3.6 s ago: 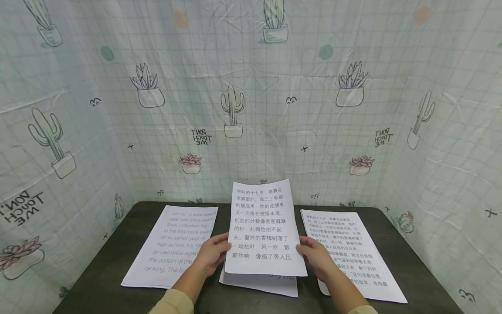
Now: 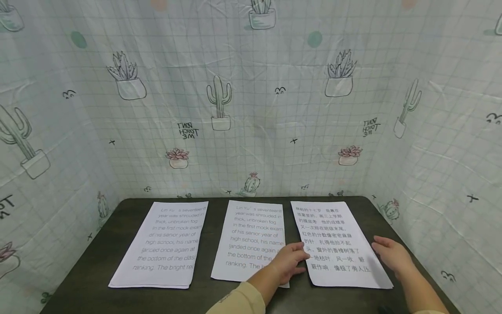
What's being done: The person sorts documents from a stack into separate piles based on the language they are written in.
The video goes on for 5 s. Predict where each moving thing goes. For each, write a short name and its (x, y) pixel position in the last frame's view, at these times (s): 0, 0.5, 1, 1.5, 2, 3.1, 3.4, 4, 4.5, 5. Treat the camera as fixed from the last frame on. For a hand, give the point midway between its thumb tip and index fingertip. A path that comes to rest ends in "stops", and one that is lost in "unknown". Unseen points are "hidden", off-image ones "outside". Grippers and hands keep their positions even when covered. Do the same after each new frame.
white sheet with English text: (252, 240) (252, 240) (252, 240) (252, 240) (252, 240) (247, 242) (241, 232) (215, 229) (193, 230) (175, 230)
left hand: (315, 247) (297, 239) (259, 230) (224, 226) (217, 234) (224, 246) (216, 239) (192, 235) (170, 237) (151, 239)
right hand: (380, 239) (353, 229) (326, 227) (302, 230) (292, 242) (290, 246) (284, 237) (261, 231) (239, 231) (222, 235)

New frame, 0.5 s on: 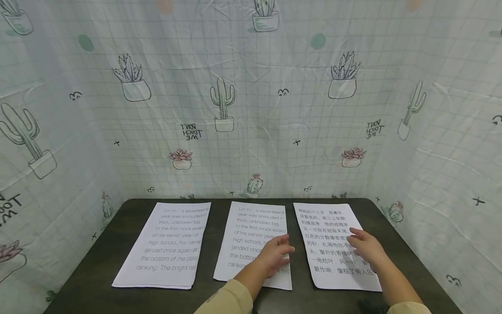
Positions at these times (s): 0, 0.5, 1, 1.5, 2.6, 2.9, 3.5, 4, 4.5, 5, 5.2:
white sheet with English text: (254, 242) (254, 242) (254, 242) (254, 242) (250, 243) (243, 233) (218, 229) (196, 230) (178, 230) (171, 234) (169, 237)
left hand: (299, 241) (261, 231) (227, 227) (220, 235) (227, 247) (218, 240) (195, 235) (173, 237) (154, 239) (146, 241) (144, 242)
right hand: (356, 231) (329, 229) (305, 232) (295, 243) (292, 248) (287, 239) (264, 232) (242, 232) (224, 236) (215, 240) (213, 243)

